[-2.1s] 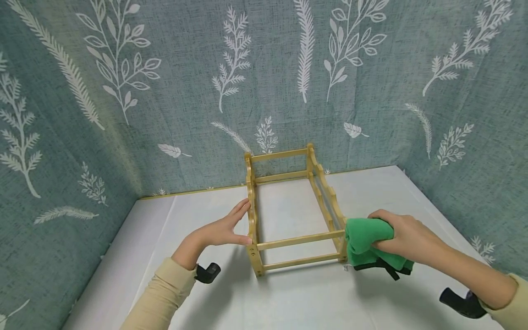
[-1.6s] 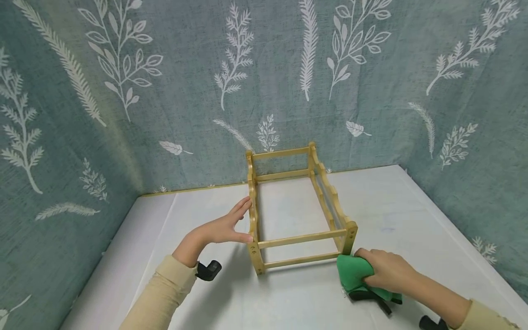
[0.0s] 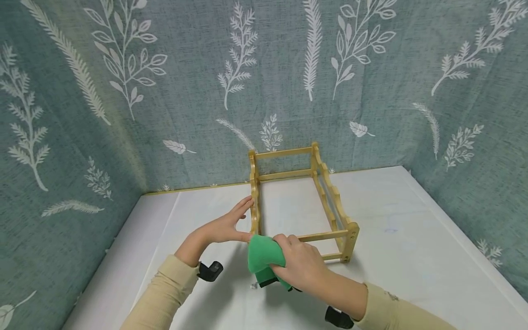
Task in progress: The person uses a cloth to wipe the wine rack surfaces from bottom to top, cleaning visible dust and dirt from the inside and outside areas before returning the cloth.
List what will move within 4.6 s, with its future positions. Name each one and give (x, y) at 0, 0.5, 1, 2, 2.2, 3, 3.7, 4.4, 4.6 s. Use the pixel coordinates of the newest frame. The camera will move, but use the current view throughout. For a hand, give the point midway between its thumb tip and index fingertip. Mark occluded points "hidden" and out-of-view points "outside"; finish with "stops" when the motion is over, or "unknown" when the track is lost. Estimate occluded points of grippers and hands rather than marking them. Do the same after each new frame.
green cleaning cloth: (267, 260) (347, 250) (385, 249) (372, 245) (369, 246) (261, 279) (261, 282) (258, 259) (277, 233)
right hand: (268, 251) (340, 240) (363, 239) (366, 235) (358, 240) (259, 266) (259, 272) (261, 248) (278, 226)

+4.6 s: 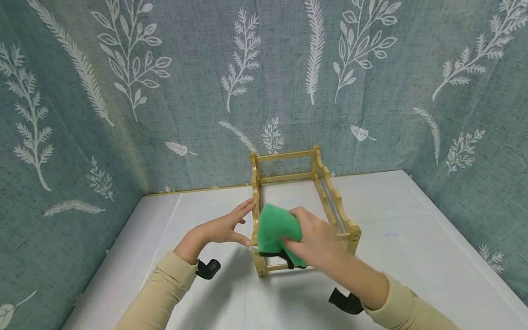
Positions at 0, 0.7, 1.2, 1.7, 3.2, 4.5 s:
green cleaning cloth: (279, 235) (339, 190) (322, 175) (301, 188) hidden (308, 200)
wooden wine rack: (300, 213) (305, 219) (314, 229) (319, 236) stops
left hand: (247, 221) (256, 224) (262, 235) (267, 243) (263, 208) (264, 209)
right hand: (280, 228) (331, 172) (312, 159) (292, 173) unknown

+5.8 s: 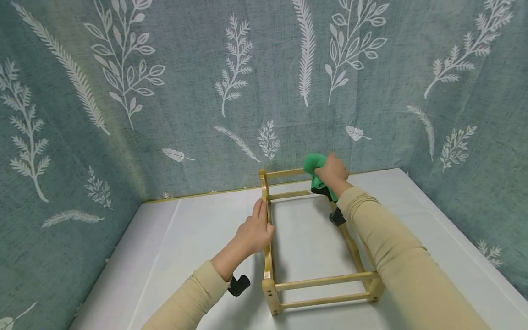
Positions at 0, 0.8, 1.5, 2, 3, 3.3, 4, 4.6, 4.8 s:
green cleaning cloth: (318, 174) (299, 182) (307, 191) (322, 148) (410, 217) (409, 222) (407, 224) (401, 224) (401, 224)
left hand: (260, 210) (261, 210) (261, 210) (261, 210) (248, 253) (256, 252) (262, 257) stops
right hand: (314, 162) (298, 176) (310, 182) (322, 140) (407, 206) (408, 214) (403, 212) (348, 184) (337, 189)

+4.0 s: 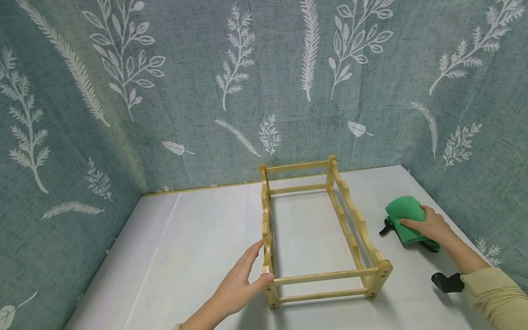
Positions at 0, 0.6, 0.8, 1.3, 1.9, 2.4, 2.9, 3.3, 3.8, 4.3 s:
wooden wine rack: (317, 232) (316, 232) (316, 232) (305, 228) (288, 223) (286, 218) (284, 218) (284, 218) (284, 211) (287, 205)
left hand: (261, 253) (262, 253) (261, 251) (249, 238) (217, 215) (209, 202) (261, 245) (271, 265) (249, 253) (225, 235)
right hand: (405, 211) (350, 181) (338, 186) (334, 190) (328, 200) (324, 203) (358, 182) (349, 174) (368, 174) (381, 186)

